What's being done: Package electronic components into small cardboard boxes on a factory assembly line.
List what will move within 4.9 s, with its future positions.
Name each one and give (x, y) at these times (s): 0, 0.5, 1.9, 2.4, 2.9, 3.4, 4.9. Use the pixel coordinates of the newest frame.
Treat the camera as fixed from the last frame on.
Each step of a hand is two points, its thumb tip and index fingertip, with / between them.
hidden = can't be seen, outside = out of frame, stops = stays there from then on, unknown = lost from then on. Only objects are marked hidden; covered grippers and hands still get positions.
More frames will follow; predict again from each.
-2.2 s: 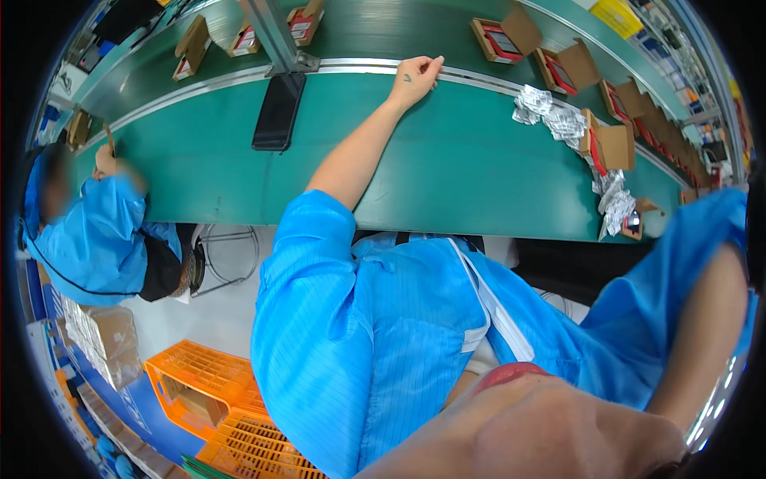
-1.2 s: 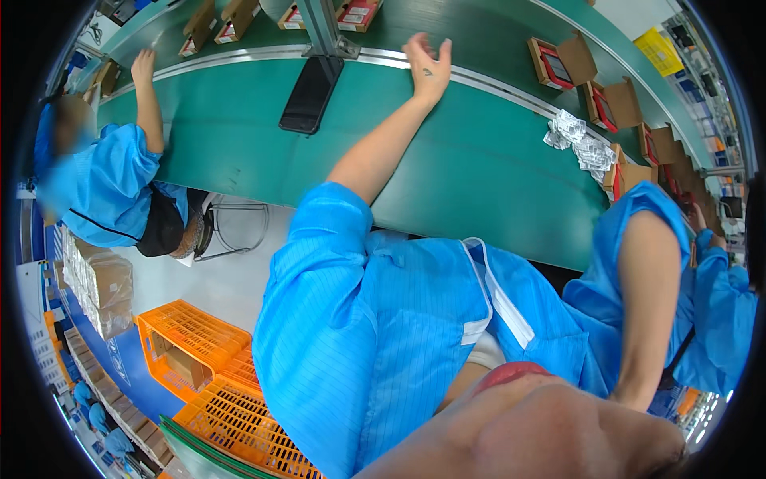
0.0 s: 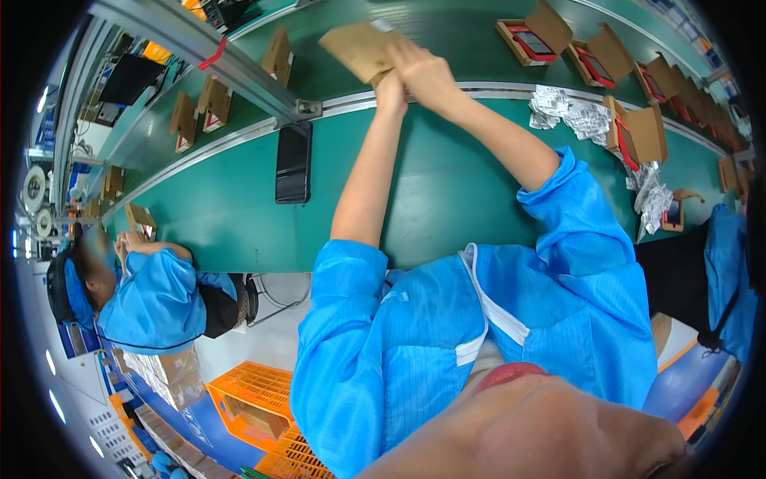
small cardboard box: (363, 50) (544, 54) stops
red handheld device: hidden (389, 64) (428, 67) (474, 75) (489, 57) (538, 63) (538, 63)
small cardboard box: (278, 57) (278, 57) (278, 57) (278, 57) (278, 57) (404, 56) (469, 48)
red handheld device: (227, 126) (227, 126) (227, 126) (227, 126) (227, 126) (406, 53) (395, 73)
left hand: (398, 57)/(401, 51) (369, 60)/(388, 52) (412, 55)/(421, 63) (442, 69)/(466, 61) (381, 61)/(362, 48) (434, 55)/(435, 55) (397, 55)/(387, 67)
right hand: (403, 66)/(393, 47) (477, 57)/(477, 52) (521, 83)/(529, 78) (491, 88)/(476, 98) (510, 61)/(494, 69) (418, 72)/(431, 59) (430, 87)/(426, 76)

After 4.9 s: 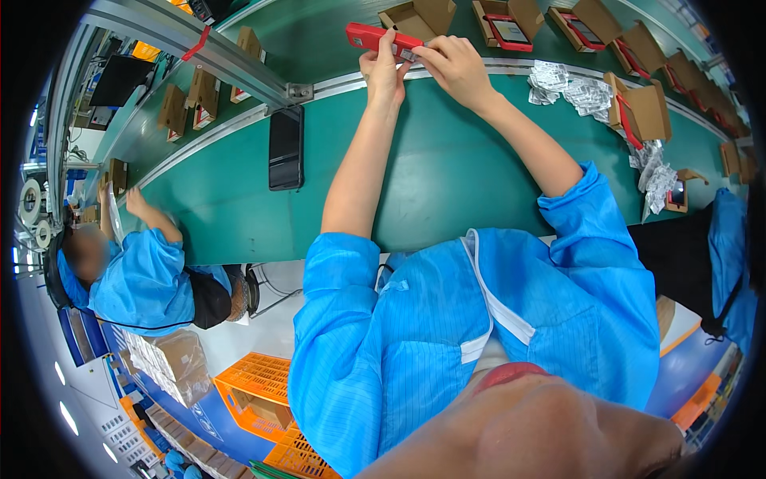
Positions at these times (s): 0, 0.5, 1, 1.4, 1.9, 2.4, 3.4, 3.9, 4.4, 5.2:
red handheld device: (384, 42) (394, 42) (406, 39) (464, 35) (464, 27) (536, 27) stops
small cardboard box: (247, 62) (247, 62) (247, 62) (247, 62) (247, 62) (279, 52) (321, 38) (447, 11) stops
red handheld device: hidden hidden hidden hidden (270, 58) (279, 60) (353, 63) (347, 52) (373, 46) (375, 40)
small white label: hidden (411, 72) (519, 63) hidden hidden hidden hidden hidden hidden hidden
left hand: (390, 32)/(380, 45) (396, 36)/(377, 51) (387, 35)/(396, 42) (430, 34)/(458, 36) (412, 40)/(414, 41) (312, 34)/(297, 42) (338, 44)/(351, 33) (350, 45)/(356, 46) (360, 43)/(383, 34) (380, 42)/(386, 40)
right hand: (426, 63)/(421, 52) (416, 60)/(411, 54) (530, 60)/(533, 60) (485, 76)/(481, 78) (481, 29)/(469, 39) (447, 84)/(441, 91) (360, 53)/(346, 41) (420, 49)/(420, 36) (401, 75)/(402, 56) (409, 63)/(400, 52)

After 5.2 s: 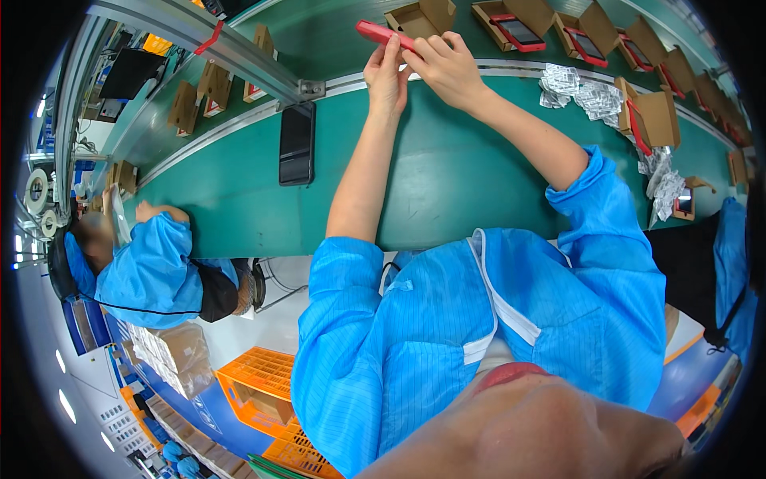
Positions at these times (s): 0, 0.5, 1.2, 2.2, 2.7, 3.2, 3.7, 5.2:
red handheld device: (389, 38) (398, 44) (438, 34) (540, 30) stops
small cardboard box: (257, 72) (257, 72) (257, 72) (291, 49) (382, 25) (337, 28) (423, 15) (468, 16)
red handheld device: hidden hidden hidden (292, 56) (382, 30) (372, 48) (378, 39) (403, 48)
left hand: (392, 40)/(398, 39) (381, 41)/(399, 44) (410, 37)/(439, 27) (326, 37)/(318, 41) (365, 41)/(356, 38) (354, 37)/(371, 28) (358, 36)/(389, 28) (399, 35)/(401, 48)
right hand: (422, 62)/(413, 51) (439, 108)/(430, 102) (469, 56)/(453, 65) (448, 82)/(445, 85) (401, 25)/(410, 18) (387, 47)/(369, 28) (451, 15)/(452, 3) (430, 81)/(426, 73)

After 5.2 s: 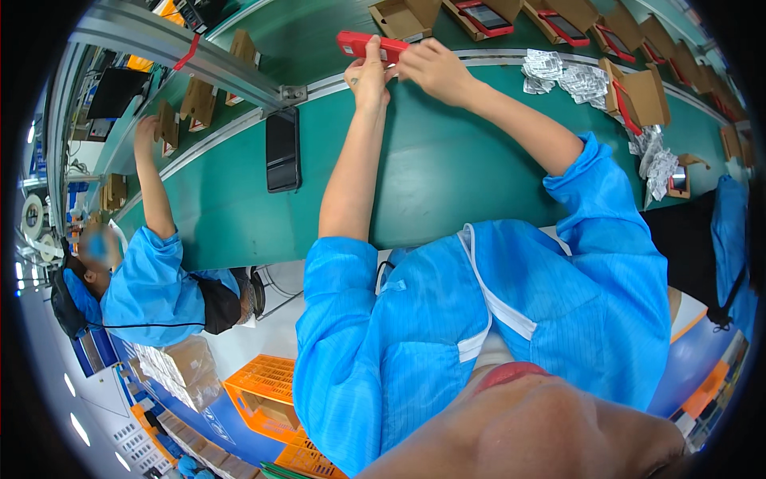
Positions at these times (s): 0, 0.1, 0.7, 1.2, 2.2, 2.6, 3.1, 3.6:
red handheld device: (373, 48) (363, 47) (410, 34) (434, 21) (442, 19) stops
small cardboard box: (243, 60) (243, 60) (243, 60) (243, 60) (354, 18) (324, 21) (306, 30) (430, 10)
red handheld device: hidden hidden hidden hidden (355, 23) (354, 53) (344, 54) (344, 45)
small white label: (394, 68) (420, 84) hidden hidden hidden hidden hidden hidden
left hand: (374, 35)/(378, 48) (360, 38)/(372, 47) (394, 35)/(420, 27) (336, 41)/(316, 41) (404, 24)/(395, 13) (340, 42)/(342, 38) (330, 55)/(343, 48) (332, 45)/(346, 32)
right hand: (408, 78)/(404, 70) (436, 87)/(439, 82) (459, 56)/(443, 71) (457, 23)/(448, 34) (388, 42)/(399, 41) (361, 40)/(357, 29) (361, 35)/(353, 24) (428, 43)/(424, 38)

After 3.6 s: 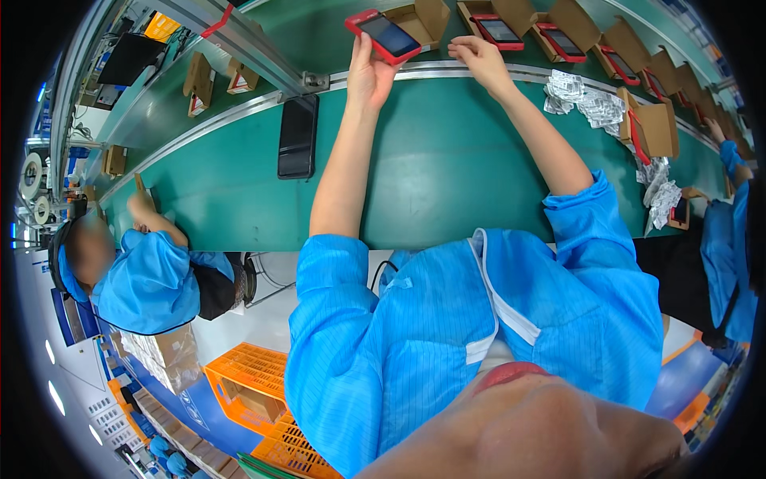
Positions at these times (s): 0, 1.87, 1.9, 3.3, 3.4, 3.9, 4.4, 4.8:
red handheld device: (383, 36) (465, 36) (464, 36) (542, 38) stops
small cardboard box: (242, 77) (242, 77) (242, 77) (366, 22) (428, 18) (359, 10) (449, 8) (491, 9)
red handheld device: hidden hidden hidden hidden (424, 29) (406, 32) (389, 35) (383, 40)
left hand: (362, 35)/(377, 24) (405, 32)/(437, 27) (407, 34)/(441, 27) (379, 14)/(366, 18) (414, 16)/(407, 14) (376, 29)/(381, 22) (353, 32)/(387, 25) (392, 36)/(386, 39)
right hand: (457, 47)/(452, 42) (571, 87)/(580, 81) (574, 89)/(584, 82) (461, 113)/(467, 107) (452, 84)/(458, 75) (386, 36)/(381, 20) outside/(457, 2) (420, 60)/(422, 46)

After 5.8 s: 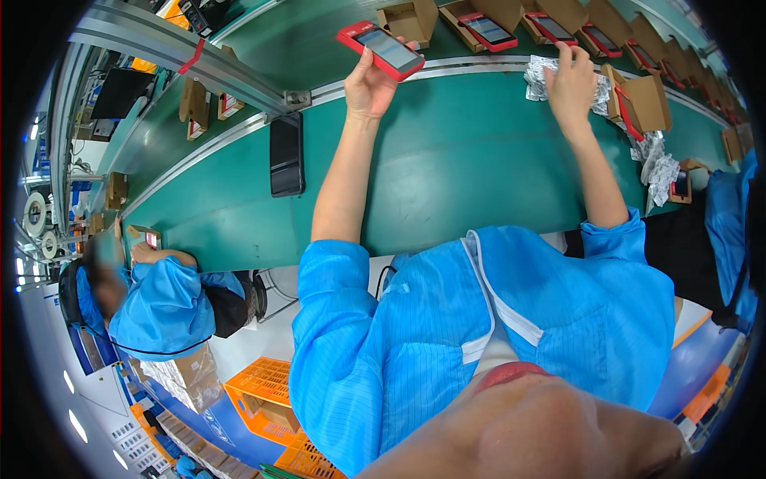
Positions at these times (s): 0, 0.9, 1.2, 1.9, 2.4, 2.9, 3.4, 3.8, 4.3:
red handheld device: (381, 50) (429, 20) stops
small cardboard box: (229, 101) (229, 101) (229, 101) (354, 26) (342, 14) (395, 19) (389, 25) stops
red handheld device: (227, 105) (227, 105) (227, 105) (353, 24) (358, 43) (340, 53) (336, 54) (350, 55) (375, 44)
left hand: (363, 48)/(385, 33) (345, 58)/(322, 56) (300, 49)/(267, 58) (388, 26)/(390, 34) (354, 39)/(357, 36) (322, 56)/(342, 43) (360, 40)/(359, 42) (363, 42)/(375, 43) (358, 43)/(391, 30)
right hand: (549, 64)/(558, 52) (421, 94)/(419, 95) (434, 99)/(434, 97) (412, 86)/(413, 83) (368, 44)/(372, 34) (419, 15)/(423, 18) (392, 64)/(388, 53) (402, 70)/(395, 63) (554, 62)/(558, 60)

